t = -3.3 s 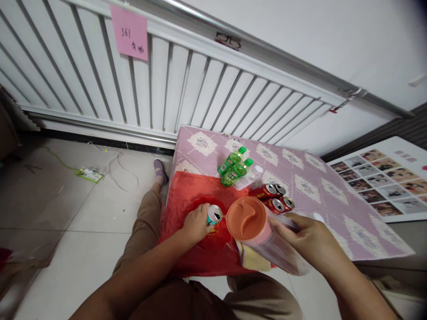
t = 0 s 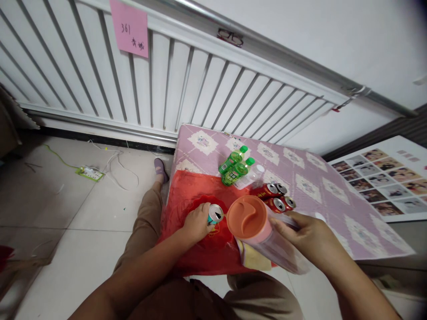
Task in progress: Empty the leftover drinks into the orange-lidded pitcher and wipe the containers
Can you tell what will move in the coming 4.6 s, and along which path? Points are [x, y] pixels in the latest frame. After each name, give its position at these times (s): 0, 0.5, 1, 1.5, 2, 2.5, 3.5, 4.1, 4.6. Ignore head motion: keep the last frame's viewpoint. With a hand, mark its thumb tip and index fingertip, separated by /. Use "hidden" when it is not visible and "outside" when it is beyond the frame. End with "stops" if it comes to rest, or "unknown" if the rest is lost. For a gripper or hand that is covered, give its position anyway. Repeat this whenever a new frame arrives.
orange-lidded pitcher: hidden [264, 232] [260, 232] [272, 198] [229, 170] [218, 170] stops
yellow cloth: [255, 257] [255, 257] [255, 257] [255, 257] [255, 257] [255, 257] [258, 240] [287, 245] [228, 212]

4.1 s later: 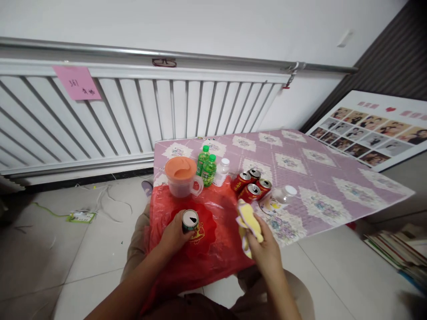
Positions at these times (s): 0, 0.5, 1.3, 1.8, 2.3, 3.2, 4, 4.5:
teal drink can: [189, 221] [188, 227] [189, 224] [190, 222] [189, 222] [187, 221] [228, 194] [233, 191]
yellow cloth: [249, 226] [189, 211] [189, 223] [209, 219] [199, 246] [239, 234] stops
right hand: [247, 228]/[251, 215] [197, 218]/[187, 211] [206, 242]/[189, 225] [220, 235]/[208, 216] [213, 265]/[199, 239] [233, 249]/[231, 231] [236, 252]/[232, 231] [233, 249]/[230, 232]

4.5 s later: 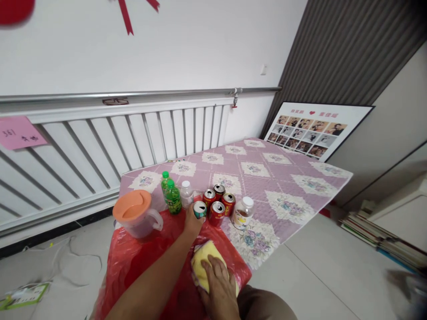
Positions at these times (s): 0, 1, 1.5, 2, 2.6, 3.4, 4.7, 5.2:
clear plastic bottle with pale label: [187, 194] [187, 194] [186, 195] [185, 216] [158, 286] [159, 289] [108, 270] [102, 271]
white bottle cap: [186, 185] [186, 185] [185, 183] [193, 202] [168, 283] [176, 289] [188, 240] [184, 241]
left hand: [203, 217]/[197, 204] [161, 274]/[162, 255] [140, 289]/[141, 272] [142, 290]/[142, 264] [138, 299]/[140, 270] [131, 300]/[141, 273] [107, 287]/[98, 266] [101, 285]/[90, 269]
right hand: [205, 285]/[200, 262] [206, 238]/[207, 223] [186, 187]/[182, 177] [186, 207]/[185, 190] [158, 292]/[163, 265] [164, 308]/[172, 265] [186, 241]/[187, 243] [180, 236]/[182, 234]

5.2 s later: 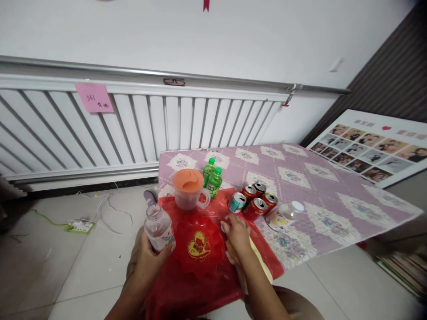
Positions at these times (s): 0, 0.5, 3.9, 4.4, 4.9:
orange-lidded pitcher: [189, 189] [189, 189] [231, 218] [230, 217] [227, 216]
clear plastic bottle with pale label: [159, 228] [144, 230] hidden [200, 224] [200, 224]
left hand: [170, 239]/[156, 224] [154, 239]/[144, 228] unknown
right hand: [223, 221]/[223, 220] [204, 190]/[203, 197] [233, 205]/[244, 212] [230, 203]/[246, 213] [225, 199]/[245, 211]

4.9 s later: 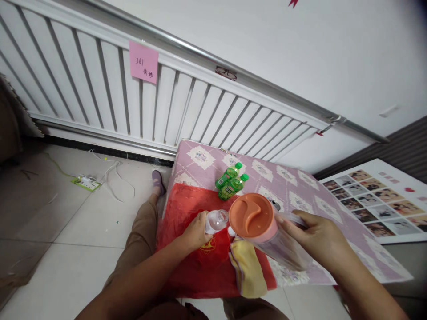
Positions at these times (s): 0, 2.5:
orange-lidded pitcher: [266, 229] [276, 229]
right hand: [276, 215]/[292, 233] [286, 217]/[296, 227]

